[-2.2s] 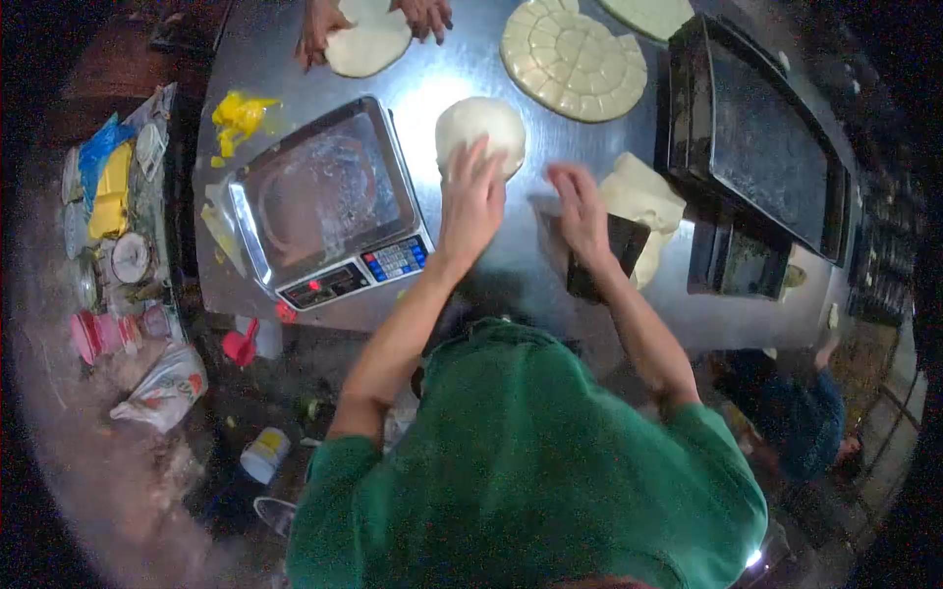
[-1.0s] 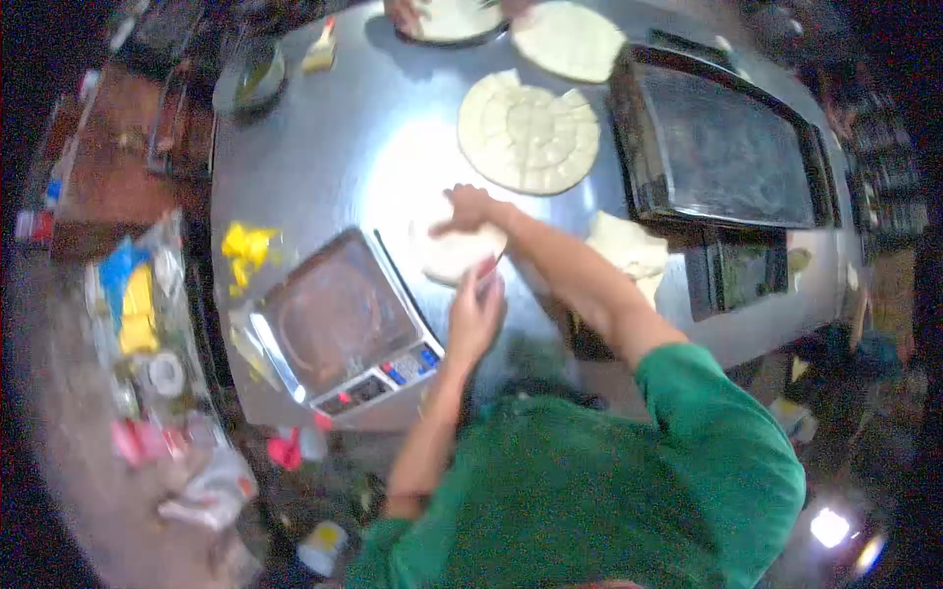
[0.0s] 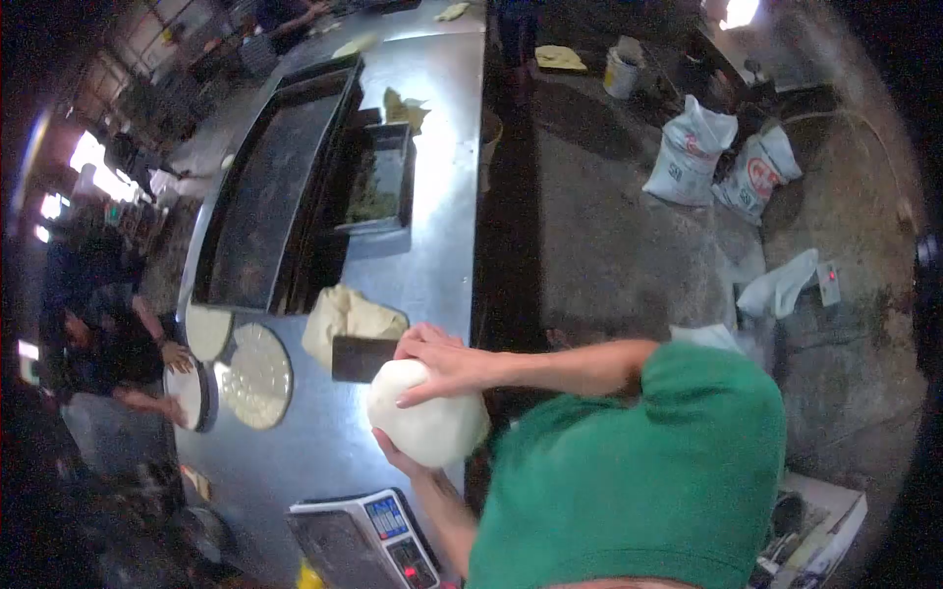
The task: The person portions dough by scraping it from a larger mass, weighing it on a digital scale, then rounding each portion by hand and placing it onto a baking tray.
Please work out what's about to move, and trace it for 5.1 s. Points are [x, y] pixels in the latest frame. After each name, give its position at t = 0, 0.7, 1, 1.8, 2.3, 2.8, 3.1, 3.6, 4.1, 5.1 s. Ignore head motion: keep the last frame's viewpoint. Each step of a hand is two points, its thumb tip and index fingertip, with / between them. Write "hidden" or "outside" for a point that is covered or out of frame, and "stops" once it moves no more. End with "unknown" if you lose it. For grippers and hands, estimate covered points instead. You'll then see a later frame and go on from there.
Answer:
smooth round dough ball: [427, 411] [706, 96] [754, 58] hidden hidden hidden hidden hidden hidden hidden
metal dough scraper: [362, 359] [362, 359] [362, 359] [362, 359] [368, 368] [379, 255] [344, 290] [323, 362] [398, 365] [402, 279]
folded bulk dough mass: [348, 322] [348, 322] [348, 322] [348, 322] [348, 322] [352, 334] [352, 340] [334, 341] [328, 335] [330, 328]
large lumpy dough portion: hidden hidden hidden hidden hidden hidden hidden [394, 362] [355, 538] [346, 564]
left hand: [369, 433]/[391, 396] [591, 231]/[579, 227] [578, 269]/[563, 266] [492, 425]/[476, 422] [401, 455]/[391, 451] [384, 325]/[353, 314] [369, 332]/[355, 324] [375, 369]/[355, 365] [318, 544]/[300, 548] [358, 321]/[323, 302]
right hand: [405, 408]/[401, 361] [740, 88]/[725, 90] [730, 52]/[723, 49] [397, 341]/[398, 335] [370, 356]/[367, 353] [368, 252]/[370, 244] [337, 292]/[330, 283] [327, 359]/[320, 349] [387, 368]/[380, 354] [392, 273]/[394, 261]

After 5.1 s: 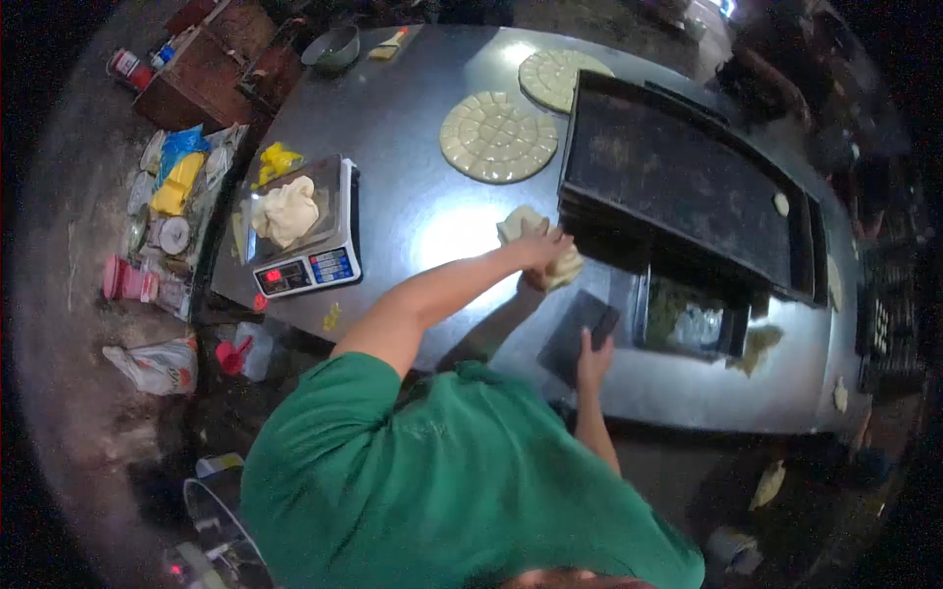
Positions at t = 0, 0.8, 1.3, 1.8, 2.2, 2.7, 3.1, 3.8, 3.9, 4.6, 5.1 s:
metal dough scraper: [579, 336] [576, 316] [574, 318] [548, 326] [408, 261] [406, 247] [405, 260] [473, 312] [490, 335] [494, 337] [471, 315]
folded bulk dough mass: [539, 247] [483, 314] [466, 325] [434, 243] [428, 238] [414, 239] stops
small dough chunk: hidden hidden hidden hidden [397, 264] [378, 261] [309, 218] [282, 206] stops
left hand: [543, 281]/[570, 242] [481, 332]/[484, 306] [467, 329]/[461, 303] [424, 262]/[410, 226] [393, 264]/[388, 256] [370, 261]/[370, 258] [291, 223]/[289, 216] [298, 240]/[300, 229] [342, 275]/[348, 264] [431, 365]/[417, 346] [311, 240]/[320, 233]
right hand: [586, 330]/[600, 329] [587, 306]/[603, 309] [580, 308]/[594, 307] [549, 314]/[560, 313] [401, 254]/[414, 242] [395, 233]/[418, 226] [391, 229]/[412, 220] [469, 295]/[485, 287] [489, 314]/[503, 310] [493, 322]/[506, 318] [472, 297]/[488, 291]

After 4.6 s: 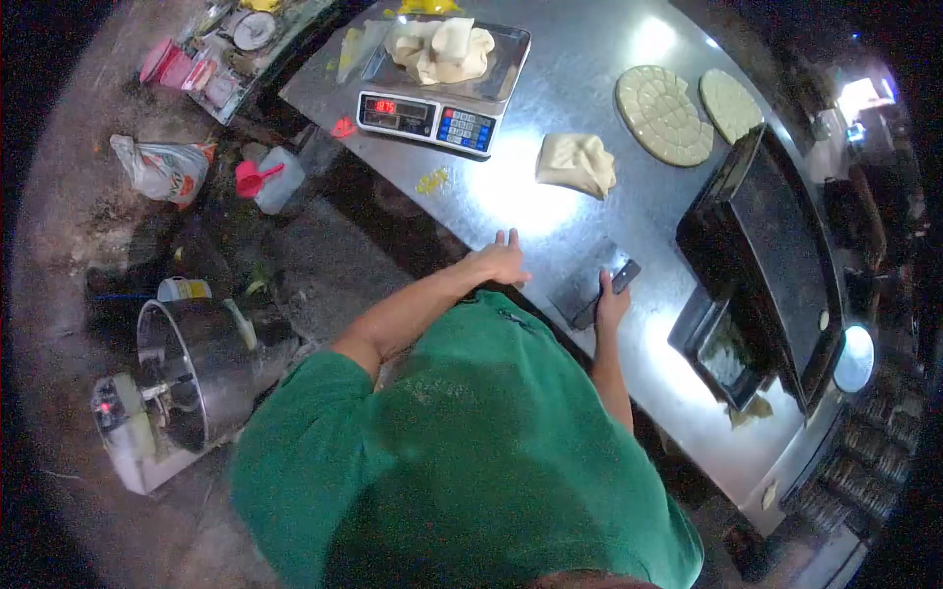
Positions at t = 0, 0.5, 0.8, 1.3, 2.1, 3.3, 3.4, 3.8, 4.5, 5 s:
metal dough scraper: [594, 284] [593, 260] [547, 151] [492, 43] [633, 124] [603, 172] [601, 163] [528, 65] [436, 118] [630, 238]
tiny dough scrap: hidden hidden hidden hidden hidden hidden hidden hidden outside [488, 58]
left hand: [526, 280]/[512, 254] [493, 93]/[500, 92] [475, 19]/[474, 14] outside/[470, 9] outside [470, 109]/[475, 109] [455, 63]/[461, 62] [445, 45]/[445, 33] outside [565, 161]/[577, 134]
right hand: [606, 271]/[612, 273] [607, 241]/[614, 241] [554, 116]/[559, 119] [492, 11]/[499, 14] [642, 93]/[662, 103] [606, 145]/[618, 149] [605, 132]/[615, 134] [516, 31]/[537, 31] [437, 84]/[458, 73] [638, 211]/[651, 220]

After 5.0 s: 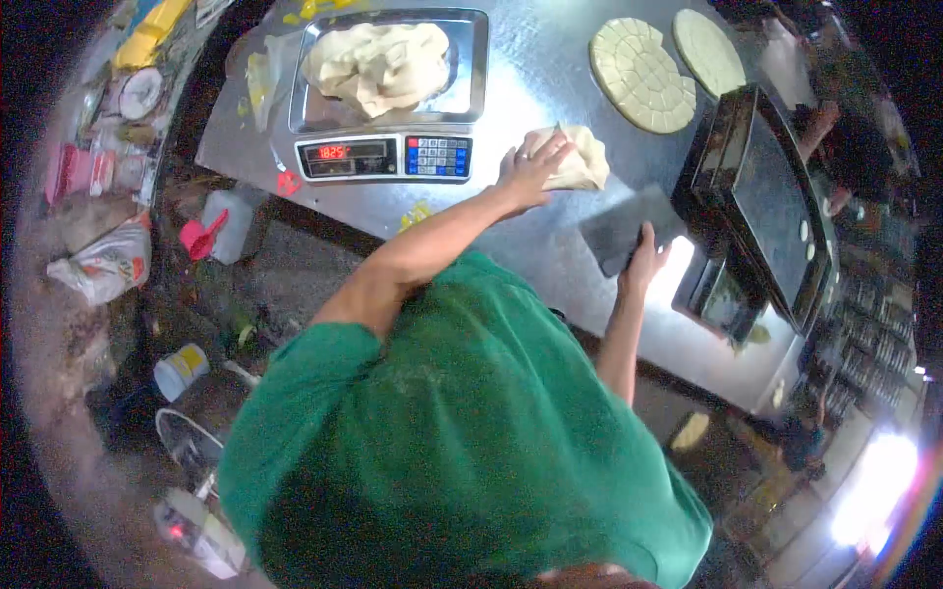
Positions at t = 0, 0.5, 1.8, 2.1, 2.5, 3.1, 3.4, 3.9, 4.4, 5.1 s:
metal dough scraper: [631, 230] [571, 210] [553, 153] [567, 146] stops
large lumpy dough portion: [377, 65] [377, 65] [377, 65] [377, 65] [375, 55] [382, 53] [547, 90] [632, 311] [649, 330] [629, 285]
tiny dough scrap: [445, 63] [510, 125] stops
left hand: [559, 171]/[569, 139] [490, 222]/[491, 203] [393, 116]/[398, 108] [380, 119]/[377, 111] [356, 121]/[350, 119] [391, 111]/[383, 105] [401, 98]/[384, 74] [574, 225]/[603, 233] [689, 330]/[674, 318] [575, 259]/[574, 255]
right hand: [646, 222]/[656, 221] [595, 202]/[606, 195] [557, 140]/[577, 124] [449, 113]/[431, 93] [360, 111]/[330, 85] [410, 37]/[409, 24] [606, 57]/[601, 44] [678, 316]/[678, 292] [696, 324]/[673, 296] [663, 277]/[641, 270]

